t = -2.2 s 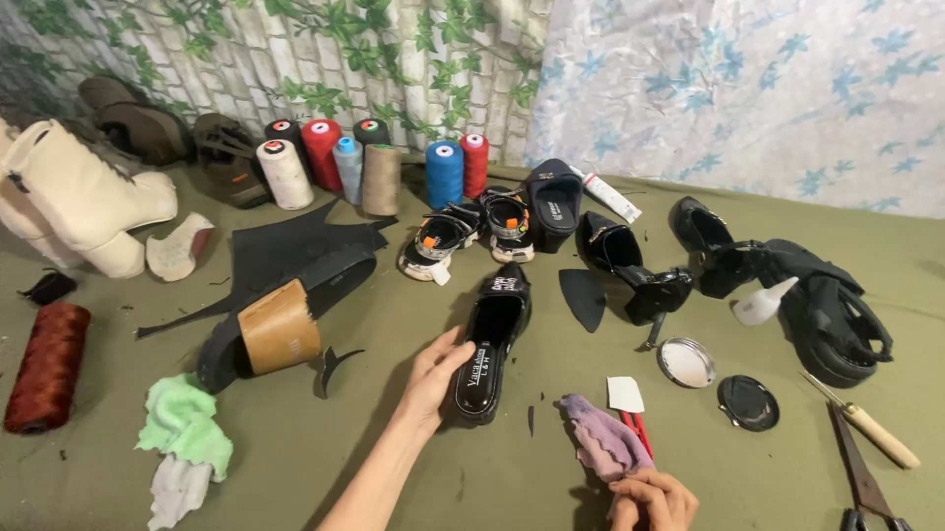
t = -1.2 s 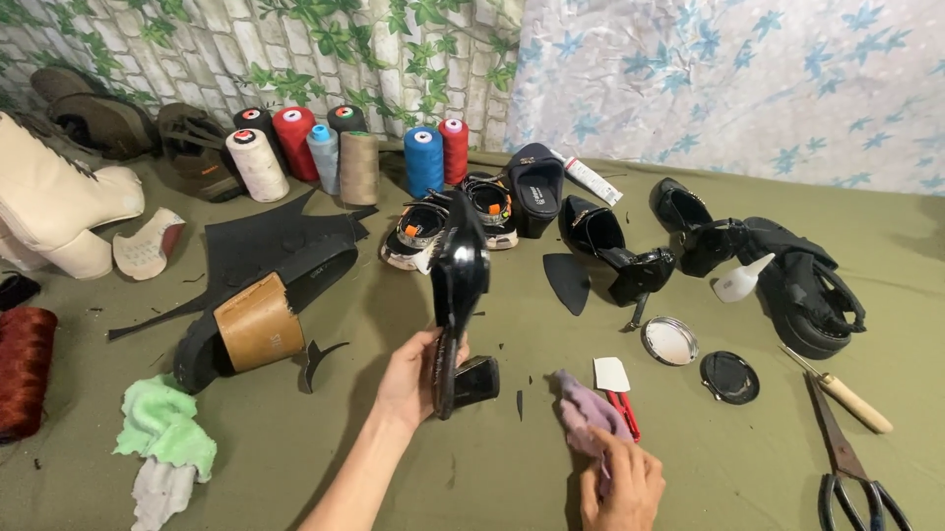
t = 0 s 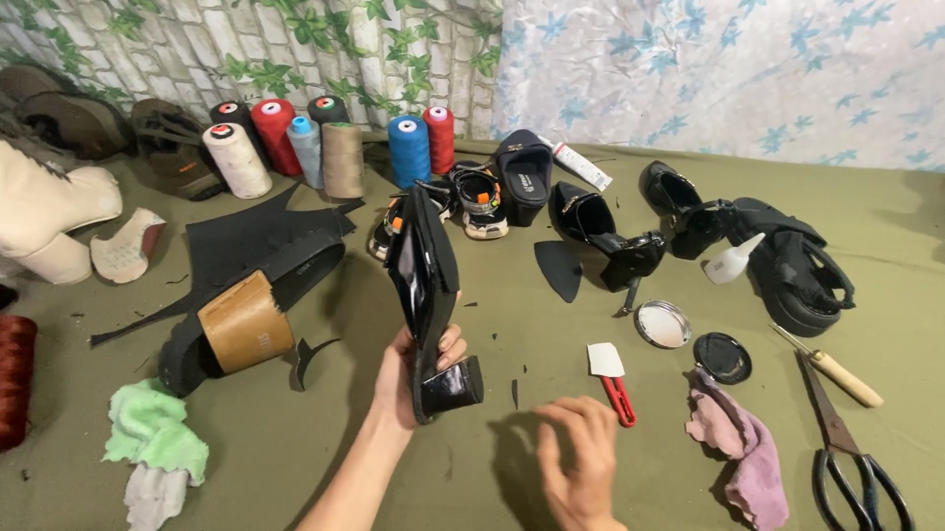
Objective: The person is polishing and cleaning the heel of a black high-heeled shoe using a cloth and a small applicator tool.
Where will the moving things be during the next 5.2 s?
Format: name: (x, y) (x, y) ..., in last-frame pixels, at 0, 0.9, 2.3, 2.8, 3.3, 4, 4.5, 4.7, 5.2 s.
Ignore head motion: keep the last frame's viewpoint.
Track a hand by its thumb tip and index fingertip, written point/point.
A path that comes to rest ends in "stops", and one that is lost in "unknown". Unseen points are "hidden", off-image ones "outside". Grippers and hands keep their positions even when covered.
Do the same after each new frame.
black patent block-heel mule with buckle: (427, 302) (449, 310) (498, 336) (481, 338) (481, 340) (483, 329) (472, 332) (465, 335) (456, 343)
left hand: (428, 319)/(461, 294) (444, 334)/(453, 354) (438, 318)/(450, 319) (427, 330)/(447, 308) (429, 329)/(449, 309) (476, 337)/(468, 304) (464, 343)/(461, 331) (454, 343)/(450, 339) (457, 342)/(464, 341)
right hand: (545, 426)/(540, 411) (482, 427)/(501, 385) (554, 427)/(522, 410) (563, 391)/(512, 389) (565, 387)/(520, 380) (520, 404)/(503, 397) (526, 410)/(502, 384) (521, 408)/(506, 385) (616, 407)/(615, 400)

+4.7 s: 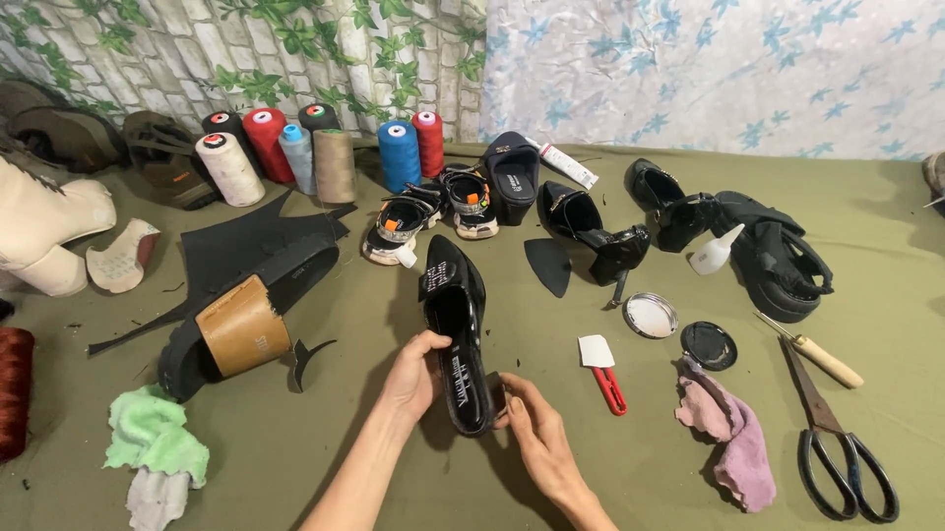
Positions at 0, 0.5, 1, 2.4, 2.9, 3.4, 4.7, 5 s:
black patent block-heel mule with buckle: (458, 332) (448, 341) (444, 338) (447, 339) (451, 343) (438, 353) (452, 346) (452, 337)
small black heel patch with white backing: (596, 351) (596, 351) (596, 351) (586, 342) (564, 344) (561, 348) (567, 341) (570, 349)
red thread snips: (610, 388) (610, 388) (620, 389) (671, 406) stops
left hand: (447, 341)/(443, 337) (450, 340)/(457, 339) (449, 344)/(457, 338) (445, 338)/(456, 334) (453, 339)/(457, 337) (451, 329)/(469, 337) (455, 348)/(462, 346) (454, 348)/(438, 336)
right hand: (513, 400)/(499, 379) (606, 396)/(605, 389) (612, 398)/(626, 389) (609, 356)/(605, 353) (585, 359)/(581, 351) (585, 361)/(579, 356) (584, 359)/(581, 351) (579, 360)/(582, 363)

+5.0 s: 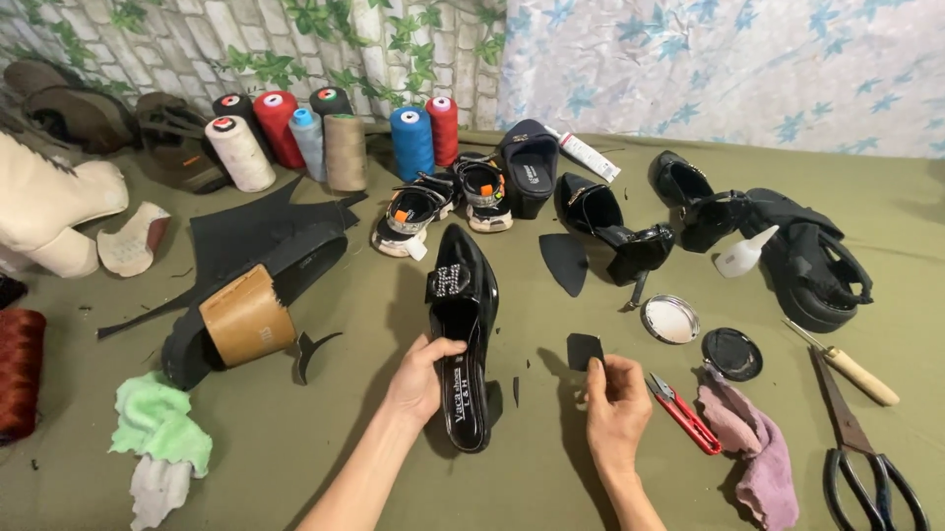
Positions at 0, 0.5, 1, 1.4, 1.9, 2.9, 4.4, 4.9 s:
black patent block-heel mule with buckle: (462, 333) (439, 342) (502, 326) (491, 332) stops
purple polishing cloth: (750, 444) (750, 444) (750, 444) (750, 444) (750, 444) (792, 454) (798, 490) (765, 455)
small black heel patch with white backing: (585, 351) (569, 359) (552, 367) (573, 365) (571, 382) stops
left hand: (463, 346)/(447, 332) (430, 322)/(479, 302) (482, 335)/(467, 323) (471, 334)/(458, 310) (471, 337)/(452, 309) (469, 341)/(452, 312) stops
right hand: (594, 364)/(597, 367) (498, 405)/(491, 440) (512, 401)/(541, 384) (562, 403)/(565, 367) (633, 388)/(634, 365) (761, 451)/(793, 419) (766, 368)/(768, 366) (735, 354)/(736, 353)

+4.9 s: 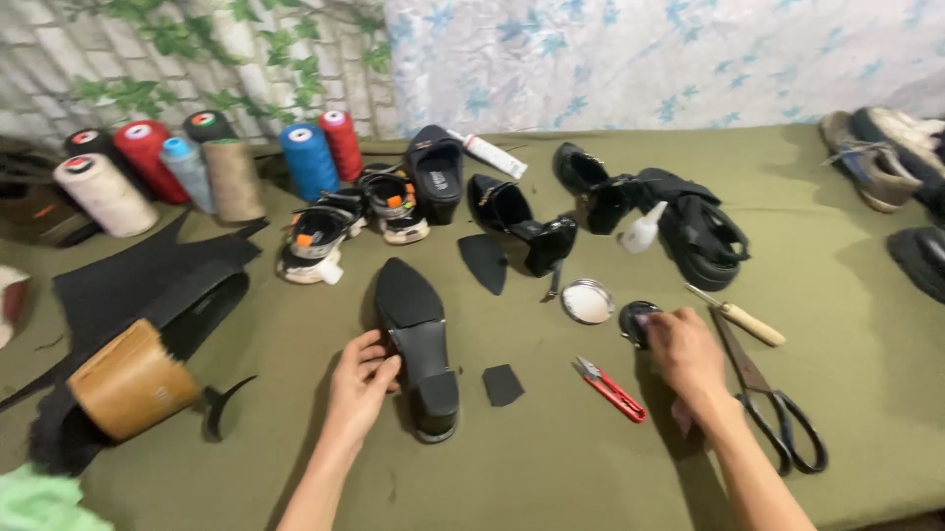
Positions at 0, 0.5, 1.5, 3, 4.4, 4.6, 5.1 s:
purple polishing cloth: (682, 413) (497, 401) (533, 449) (680, 422) stops
left hand: (393, 360)/(379, 336) (409, 361)/(370, 326) (415, 374)/(374, 327) (402, 365)/(371, 330) stops
right hand: (645, 325)/(648, 323) (485, 403)/(475, 385) (451, 416)/(431, 390) (661, 325)/(660, 314) (664, 317)/(665, 310) (643, 327)/(644, 321) (657, 344)/(656, 340)

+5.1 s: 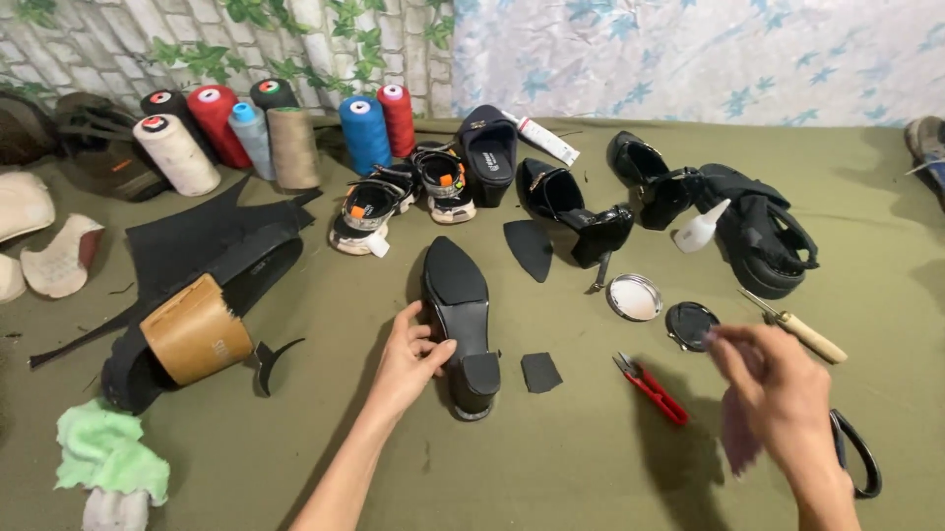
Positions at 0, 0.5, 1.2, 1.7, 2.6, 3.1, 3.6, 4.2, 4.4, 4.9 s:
black patent block-heel mule with buckle: (461, 322) (461, 323) (451, 337) (466, 359) (468, 360) (472, 359) (482, 363) (472, 362) stops
purple polishing cloth: (738, 425) (546, 454) (575, 439) (533, 404) (537, 380) (531, 412) (544, 383) (584, 374) (562, 373) (509, 370)
left hand: (451, 342)/(419, 304) (456, 349)/(416, 293) (456, 355)/(456, 324) (466, 381)/(481, 347) (474, 364)/(481, 345) (482, 363)/(496, 338) (492, 379)/(508, 366) (488, 375)/(502, 342) (487, 373)/(503, 344) (477, 381)/(497, 348)
right hand: (714, 346)/(712, 343) (517, 395)/(513, 383) (555, 369)/(547, 358) (510, 320)/(510, 306) (531, 309)/(525, 302) (502, 334)/(505, 324) (525, 299)/(523, 287) (489, 356)/(486, 334) (494, 360)/(489, 337) (520, 380)/(505, 368)

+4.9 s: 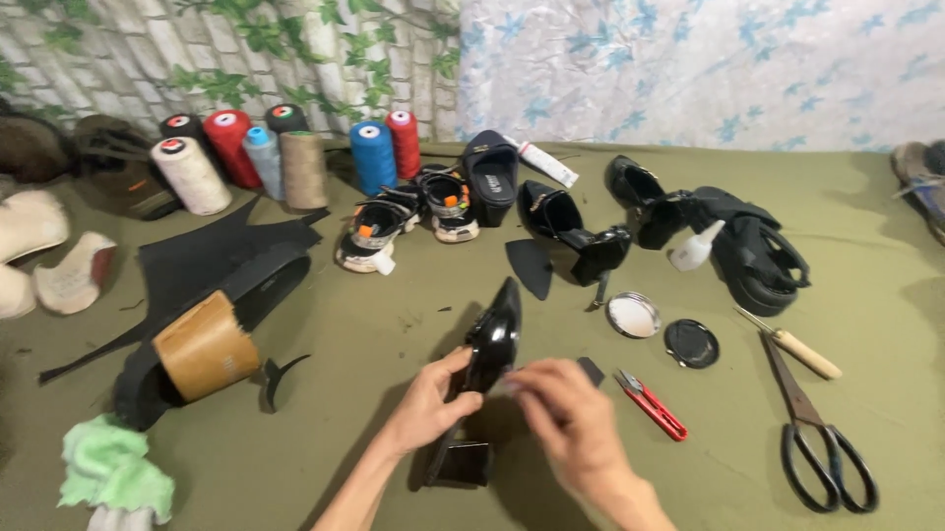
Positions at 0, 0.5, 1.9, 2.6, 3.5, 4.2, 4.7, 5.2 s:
black patent block-heel mule with buckle: (475, 379) (446, 347) (487, 348) (487, 350) (477, 333) (460, 322) (456, 313) (442, 306)
purple polishing cloth: (512, 385) (742, 450) (532, 307) hidden (514, 405) (479, 416) (474, 427) (507, 420)
left hand: (481, 397)/(500, 365) (448, 371)/(452, 333) (498, 382)/(502, 378) (499, 384)/(506, 374) (481, 370)/(488, 361) (455, 373)/(470, 341) (437, 376)/(460, 322) (444, 357)/(450, 326)
right hand: (524, 395)/(508, 383) (711, 361)/(710, 351) (536, 333)/(529, 315) (530, 328)/(526, 312) (529, 351)/(518, 329) (476, 381)/(468, 368) (478, 371)/(468, 359) (518, 374)/(508, 366)

